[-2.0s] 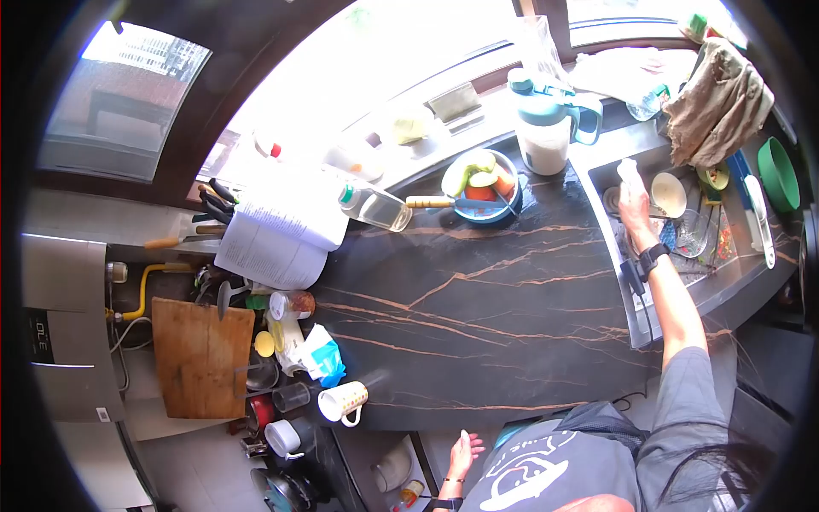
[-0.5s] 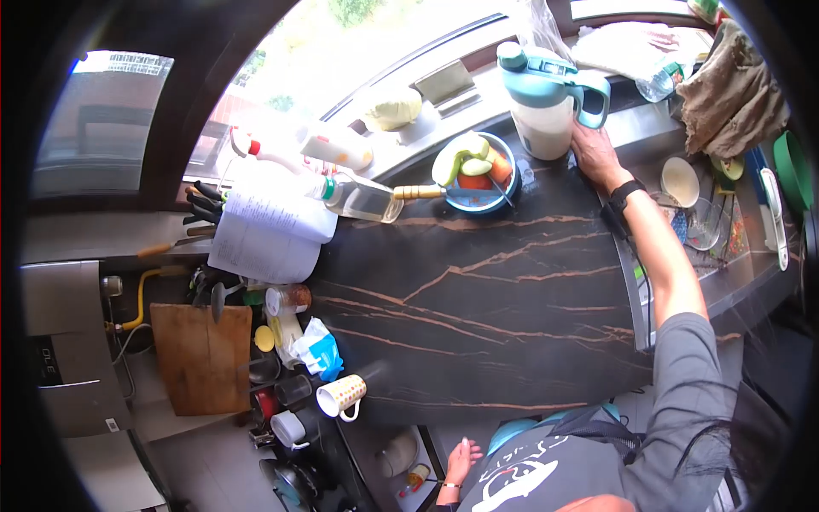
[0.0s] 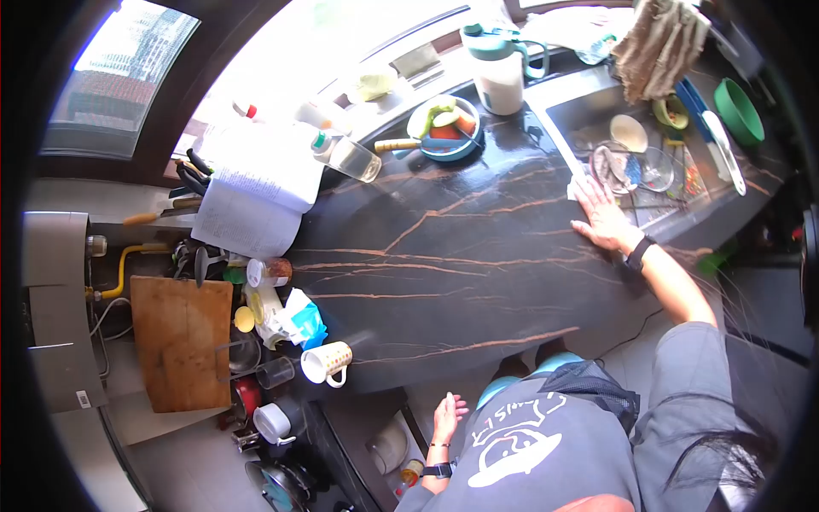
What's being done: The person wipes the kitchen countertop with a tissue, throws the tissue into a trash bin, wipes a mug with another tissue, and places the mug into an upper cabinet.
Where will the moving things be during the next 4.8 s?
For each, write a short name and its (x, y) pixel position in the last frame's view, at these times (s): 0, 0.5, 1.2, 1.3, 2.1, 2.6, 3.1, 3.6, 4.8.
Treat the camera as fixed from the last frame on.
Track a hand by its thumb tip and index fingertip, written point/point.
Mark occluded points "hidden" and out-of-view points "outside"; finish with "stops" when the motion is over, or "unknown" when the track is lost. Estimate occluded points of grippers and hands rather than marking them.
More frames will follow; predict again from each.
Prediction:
crumpled white tissue: (573, 191) (579, 274) (722, 176) (718, 173) (569, 254) (603, 193) (618, 161) (474, 300) (548, 186)
left hand: (450, 394)/(459, 397) (465, 400)/(467, 401) (579, 381)/(574, 387) (585, 384)/(580, 391) (562, 427)/(561, 430) (543, 456)/(546, 457) (530, 445)/(533, 445) (515, 435)/(516, 436) (436, 444)/(444, 446)
right hand: (578, 225)/(578, 186) (540, 306)/(550, 269) (721, 184)/(722, 167) (722, 175)/(721, 157) (589, 253)/(568, 247) (463, 334)/(451, 303) (613, 161)/(609, 156) (485, 336)/(462, 318) (544, 201)/(537, 181)

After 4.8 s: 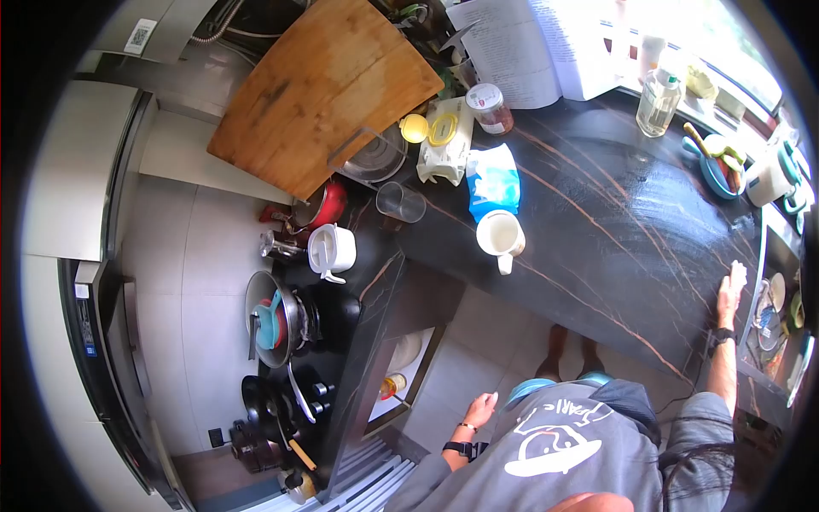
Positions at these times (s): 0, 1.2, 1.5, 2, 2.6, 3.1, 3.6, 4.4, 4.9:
crumpled white tissue: (738, 273) (737, 237) (746, 247) (626, 143) (563, 178) (588, 297) (730, 348) (569, 271) (736, 258)
left hand: (495, 393)/(493, 399) (499, 391)/(495, 397) (496, 394)/(493, 399) (491, 417)/(492, 425) (488, 414)/(490, 421) (482, 394)/(481, 402) (490, 377)/(487, 385) (474, 403)/(475, 411) (509, 411)/(506, 418)
right hand: (728, 278)/(735, 262) (728, 245)/(730, 226) (728, 231)/(744, 232) (598, 158)/(612, 138) (546, 206)/(534, 180) (568, 332)/(560, 303) (719, 354)/(728, 338) (550, 293)/(541, 276) (726, 266)/(730, 248)

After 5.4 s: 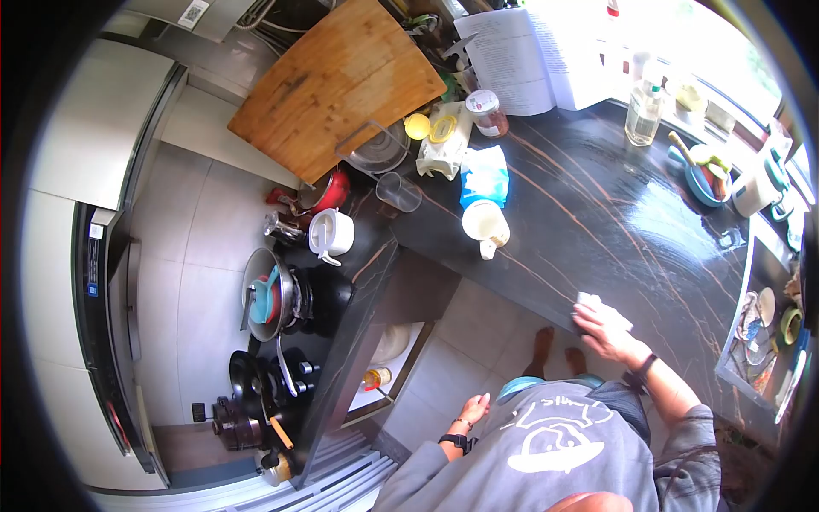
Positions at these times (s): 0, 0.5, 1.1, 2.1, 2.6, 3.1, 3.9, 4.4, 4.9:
crumpled white tissue: (604, 311) (537, 255) (643, 185) (604, 275) (672, 374) (519, 491) outside hidden hidden
left hand: (490, 395)/(488, 404) (463, 398)/(465, 407) (461, 398)/(463, 406) (508, 465)/(511, 468) (521, 511)/(529, 511) outside outside outside (427, 511)/(435, 511)
right hand: (587, 339)/(578, 319) (518, 277)/(508, 265) (637, 201)/(635, 184) (590, 296)/(580, 275) (664, 381)/(660, 370) (694, 363)/(696, 350) outside (461, 406)/(460, 399) (609, 378)/(611, 367)

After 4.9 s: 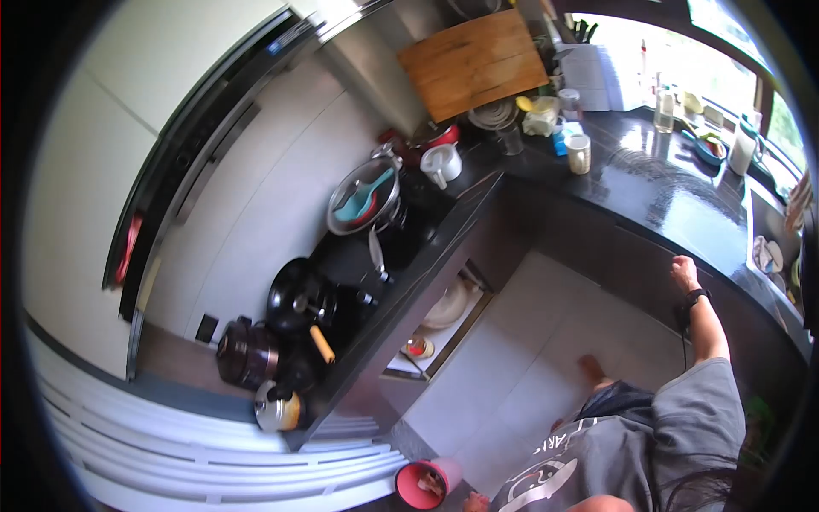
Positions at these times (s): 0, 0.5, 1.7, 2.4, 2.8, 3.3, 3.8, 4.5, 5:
white tissue sheet: hidden hidden (570, 105) (582, 93) (590, 108) (593, 104) (600, 102) (627, 108) (617, 145)
blue and white tissue pack: (564, 138) (564, 138) (570, 133) (586, 129) (585, 137) (587, 134) (596, 130) stops
left hand: (469, 485)/(478, 486) (532, 405)/(532, 413) (496, 282)/(498, 292) (529, 297)/(527, 307) (521, 291)/(519, 300) (521, 289)/(519, 298) (527, 293)/(524, 302) (528, 292)/(528, 301) (554, 207)/(554, 216)
right hand: (674, 264)/(673, 260) (611, 141)/(607, 141) (571, 109)/(573, 109) (582, 100)/(585, 99) (592, 116)/(596, 110) (590, 108)/(591, 111) (597, 99)/(595, 101) (641, 96)/(636, 106) (625, 141)/(619, 146)

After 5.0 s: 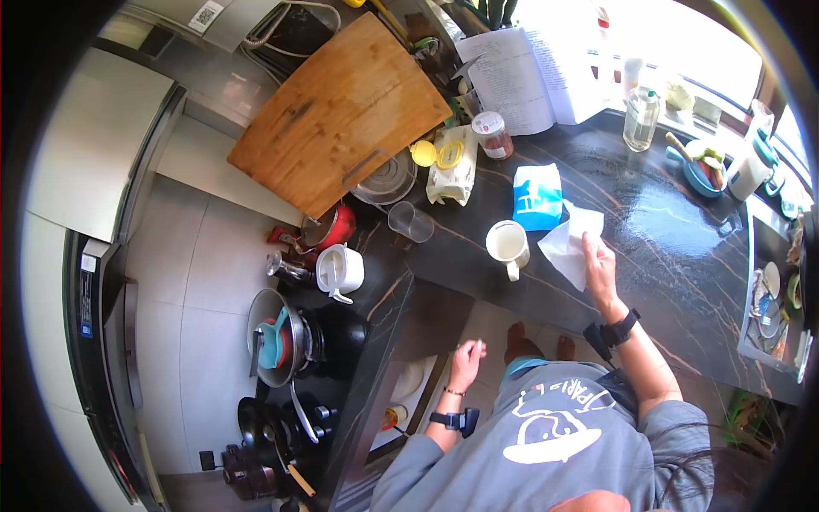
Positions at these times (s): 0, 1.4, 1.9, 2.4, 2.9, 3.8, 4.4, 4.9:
white tissue sheet: (571, 243) (571, 248) (542, 241) (566, 246) (550, 235) (570, 263) (561, 266) (547, 262)
white patterned mug: (508, 243) (551, 269) (553, 269) (555, 265) (552, 268) (556, 275) (548, 284) (567, 288)
left hand: (481, 342)/(483, 346) (552, 299)/(545, 291) (555, 295)/(548, 297) (553, 287)/(551, 287) (526, 277)/(544, 286) (529, 287)/(550, 289) (520, 294)/(542, 309) (529, 295)/(546, 305)
right hand: (585, 239)/(575, 241) (569, 270)/(567, 251) (563, 241)/(550, 246) (575, 279)/(575, 254) (568, 250)/(554, 249) (594, 271)/(577, 247) (595, 284)/(574, 242) (585, 266)/(565, 263)

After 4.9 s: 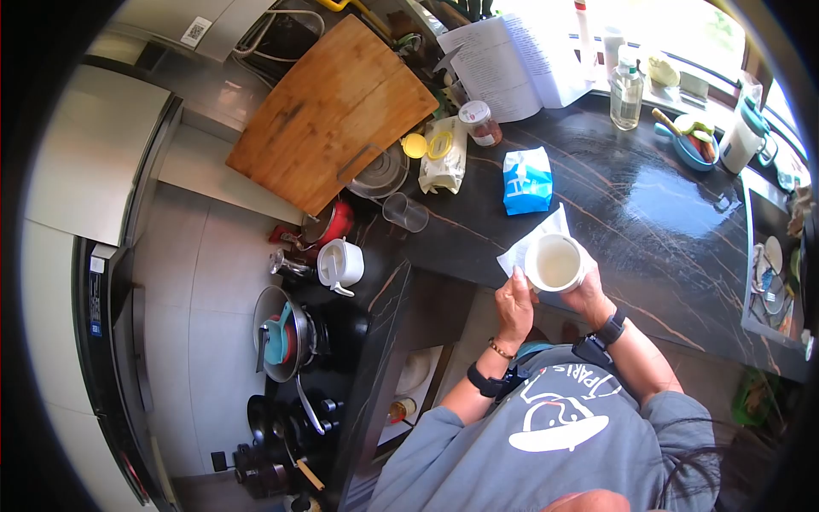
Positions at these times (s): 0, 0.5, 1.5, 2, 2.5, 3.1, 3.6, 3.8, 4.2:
white tissue sheet: (535, 239) (563, 296) (546, 255) (559, 255) (587, 254) (576, 231) (562, 261) (574, 250) (603, 241)
white patterned mug: (557, 264) (555, 264) (564, 262) (568, 264) (573, 256) (574, 253) (584, 262) stops
left hand: (516, 271)/(535, 281) (522, 267)/(535, 284) (541, 261)/(548, 279) (539, 261)/(545, 275) (552, 265)/(561, 273) (557, 263)/(569, 278) (560, 262)/(560, 281) (558, 260)/(560, 275) (558, 258)/(562, 272)
right hand: (574, 241)/(554, 240) (578, 255)/(567, 264) (576, 252)/(555, 240) (563, 259)/(556, 254) (579, 270)/(589, 249) (579, 245)/(583, 231) (577, 265)/(560, 253) (576, 247)/(569, 249) (602, 261)/(594, 250)

